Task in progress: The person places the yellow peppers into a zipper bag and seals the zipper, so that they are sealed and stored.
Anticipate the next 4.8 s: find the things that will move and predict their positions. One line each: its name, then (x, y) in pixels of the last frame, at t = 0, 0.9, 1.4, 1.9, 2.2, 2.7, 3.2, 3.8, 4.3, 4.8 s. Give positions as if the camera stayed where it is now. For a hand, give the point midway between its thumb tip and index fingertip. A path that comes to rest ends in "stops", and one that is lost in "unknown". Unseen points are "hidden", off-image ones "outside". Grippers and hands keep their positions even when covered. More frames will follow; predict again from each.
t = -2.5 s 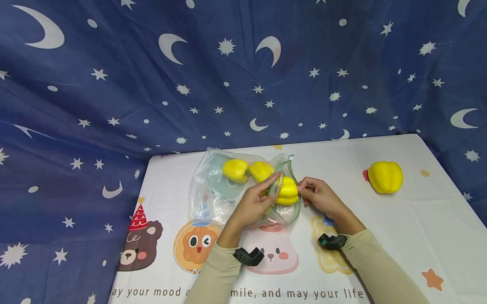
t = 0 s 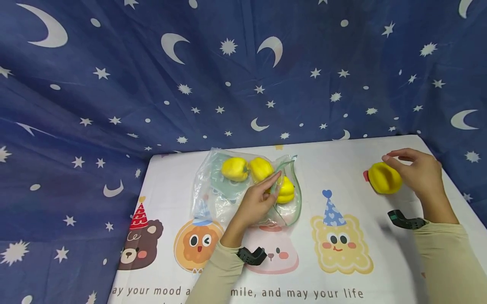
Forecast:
yellow bell pepper: (385, 177) (384, 178) (383, 179) (381, 174) (379, 171) (344, 178) (314, 191) (304, 196) (303, 194) (296, 196)
left hand: (278, 182) (278, 182) (279, 182) (279, 180) (277, 174) (272, 169) (274, 171) (278, 172) stops
right hand: (386, 155) (388, 163) (382, 167) (379, 162) (377, 161) (344, 168) (316, 184) (308, 189) (311, 187) (306, 190)

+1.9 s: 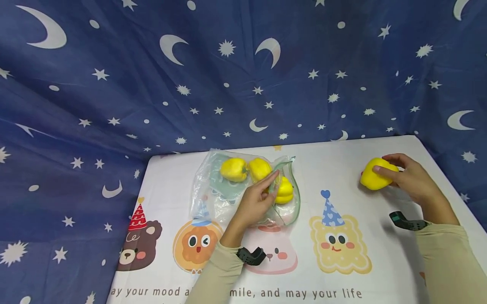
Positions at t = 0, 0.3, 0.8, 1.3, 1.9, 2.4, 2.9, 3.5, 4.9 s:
yellow bell pepper: (378, 174) (376, 171) (342, 179) (312, 192) (302, 196) (301, 194) (295, 196) (292, 201) (288, 198)
left hand: (277, 181) (275, 174) (271, 169) (273, 171) (276, 173) (277, 173) (278, 175) (282, 178) (276, 172)
right hand: (377, 162) (375, 161) (342, 168) (314, 184) (306, 189) (309, 187) (305, 191) (298, 194) (297, 193)

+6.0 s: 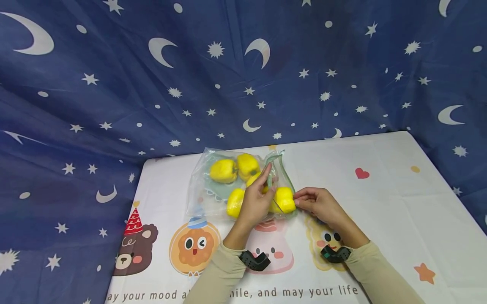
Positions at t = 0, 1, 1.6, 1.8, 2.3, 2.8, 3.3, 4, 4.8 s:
left hand: (273, 175) (275, 177) (275, 177) (275, 176) (276, 177) (277, 178) (267, 166) (277, 146) (283, 150)
right hand: (292, 200) (286, 203) (287, 202) (287, 201) (288, 200) (294, 183) (294, 158) (286, 153) (285, 155)

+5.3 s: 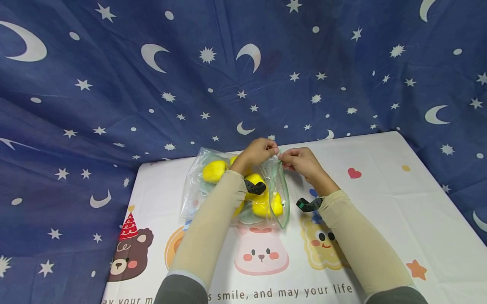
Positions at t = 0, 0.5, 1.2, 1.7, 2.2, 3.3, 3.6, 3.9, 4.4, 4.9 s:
left hand: (276, 152) (275, 148) (279, 151) (276, 149) (272, 145) (272, 152) (269, 153) (267, 149) (258, 144) (261, 148)
right hand: (278, 157) (279, 164) (276, 166) (276, 176) (277, 188) (280, 195) (281, 199) (282, 203) (284, 211) (281, 207)

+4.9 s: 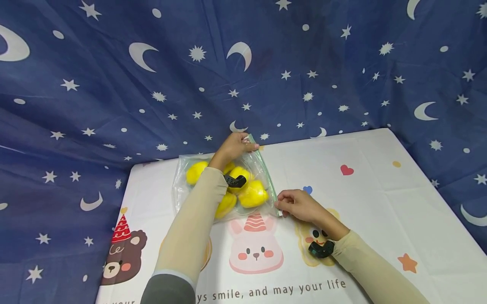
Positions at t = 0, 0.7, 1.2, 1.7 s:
clear plastic zipper bag: (225, 182) (230, 181) (232, 185) (248, 187)
yellow bell pepper: (240, 178) (240, 178) (237, 182) (251, 183)
yellow bell pepper: (253, 194) (253, 194) (250, 197) (266, 198)
left hand: (254, 147) (229, 150) (196, 172) (205, 180)
right hand: (275, 206) (273, 185) (280, 187) (296, 191)

